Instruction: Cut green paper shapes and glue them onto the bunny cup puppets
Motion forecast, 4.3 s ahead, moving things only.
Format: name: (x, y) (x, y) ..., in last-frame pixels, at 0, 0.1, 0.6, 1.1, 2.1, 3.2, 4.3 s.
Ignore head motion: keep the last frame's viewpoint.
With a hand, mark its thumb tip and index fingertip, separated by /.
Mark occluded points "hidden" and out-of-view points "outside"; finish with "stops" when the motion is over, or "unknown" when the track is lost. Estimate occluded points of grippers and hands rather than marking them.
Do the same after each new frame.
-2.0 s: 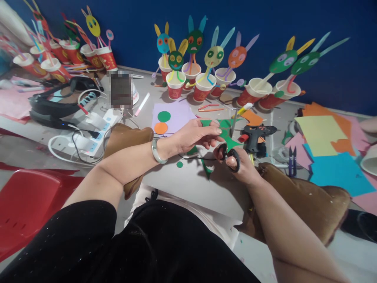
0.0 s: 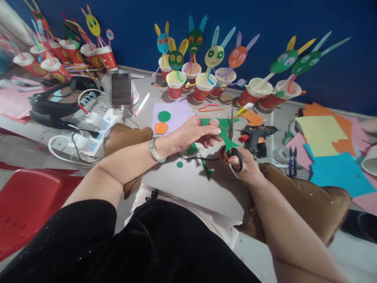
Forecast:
left hand: (226, 129)/(215, 130) (226, 129)/(215, 130) (233, 131)/(214, 131) (233, 131)/(213, 130) (226, 135)/(215, 130) (217, 132)/(213, 128) (215, 140)/(217, 136)

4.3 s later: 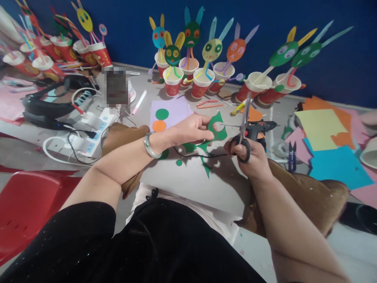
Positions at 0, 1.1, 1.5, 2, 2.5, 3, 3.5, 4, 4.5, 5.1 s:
black-handled scissors: hidden (254, 133) (225, 139) (226, 140) stops
large green paper scrap: (216, 127) (225, 122) (219, 111) (222, 117) stops
left hand: (213, 137)/(216, 132) (238, 130)/(218, 134) (231, 114)/(218, 124) (234, 123)/(221, 129) (236, 123)/(221, 130) (235, 122)/(221, 131) (236, 122)/(221, 130) (236, 122)/(220, 129) (234, 124)/(219, 129) (232, 122)/(214, 127)

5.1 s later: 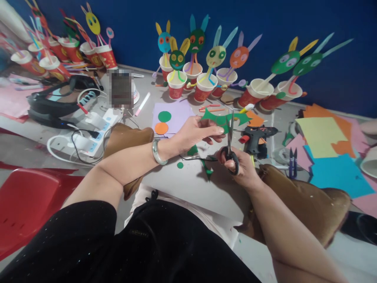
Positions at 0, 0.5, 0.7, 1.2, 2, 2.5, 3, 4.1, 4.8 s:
large green paper scrap: (225, 120) (225, 120) (225, 120) (226, 124) (228, 128) (229, 126) (230, 126) (231, 126) (234, 124)
left hand: (234, 127)/(216, 132) (235, 126)/(216, 130) (233, 126)/(216, 131) (228, 134)/(215, 136) (218, 135)/(212, 136) (237, 138)/(213, 138) (234, 136)/(210, 136) (232, 135)/(211, 135) (227, 130)/(214, 133)

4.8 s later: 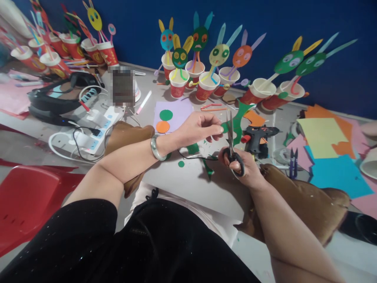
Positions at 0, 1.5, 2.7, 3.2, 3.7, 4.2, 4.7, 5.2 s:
large green paper scrap: (237, 123) (237, 125) (239, 125) (239, 126) (240, 127) (242, 128) (242, 129) (240, 133)
left hand: (230, 129)/(216, 132) (238, 135)/(214, 137) (236, 133)/(213, 134) (234, 136)/(213, 136) (234, 137)/(214, 136) (228, 136)/(213, 135) (237, 132)/(217, 136) (234, 138)/(213, 138)

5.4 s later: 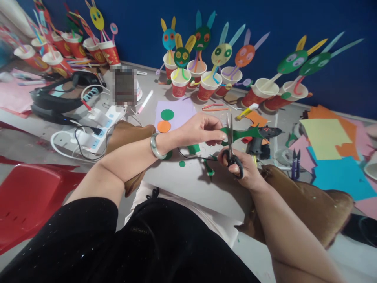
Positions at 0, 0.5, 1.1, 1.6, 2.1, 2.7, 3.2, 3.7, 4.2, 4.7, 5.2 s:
black-handled scissors: (230, 147) (231, 147) (231, 147) (230, 148) (230, 148) (230, 148) (229, 148) (228, 147) (266, 137) (261, 137) (240, 140)
large green paper scrap: (242, 134) (243, 136) (241, 139) (240, 141) (239, 144) (235, 147) (235, 146) (234, 145) (207, 148) stops
small green paper circle: hidden hidden hidden hidden hidden hidden (222, 130) (222, 129) (218, 122) (216, 125) (202, 151)
left hand: (234, 139)/(214, 138) (232, 139)/(214, 138) (231, 136)/(213, 136) (227, 138)/(214, 138) (224, 136)/(212, 138) (221, 135)/(210, 136) (220, 133)/(210, 133) (219, 132)/(210, 132) (214, 123)/(209, 127) (215, 127)/(215, 135) (207, 151)/(204, 154)
right hand: (228, 168)/(228, 167) (229, 168)/(229, 168) (230, 168)/(230, 168) (228, 169)/(228, 168) (229, 170)/(228, 169) (229, 169)/(228, 169) (229, 168)/(229, 169) (228, 166)/(228, 168) (270, 144)/(254, 155) (270, 141)/(250, 153) (231, 143)/(234, 154)

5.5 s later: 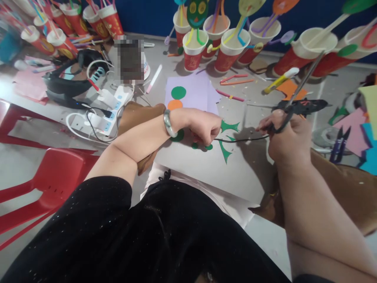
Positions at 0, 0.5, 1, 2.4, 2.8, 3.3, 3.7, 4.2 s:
black-handled scissors: (290, 104) (297, 106) (290, 108) (309, 99) (311, 105) (292, 111) (292, 110) (297, 107)
large green paper scrap: (227, 127) (227, 127) (223, 129) (253, 102) (259, 106) (246, 112) (244, 118) (247, 85)
small green paper circle: (209, 147) (201, 147) stops
left hand: (204, 144)/(206, 140) (211, 118)/(218, 118) (210, 117)/(214, 121) (239, 101)/(242, 107) (234, 106)/(242, 110) (249, 93)/(243, 106) (237, 119)/(237, 119) (237, 90)/(233, 92)
right hand: (269, 105)/(266, 125) (278, 107)/(266, 124) (270, 109)/(264, 125) (278, 109)/(267, 113) (261, 119)/(272, 116) (251, 123)/(262, 122) (251, 123)/(261, 122) (257, 120)/(264, 123)

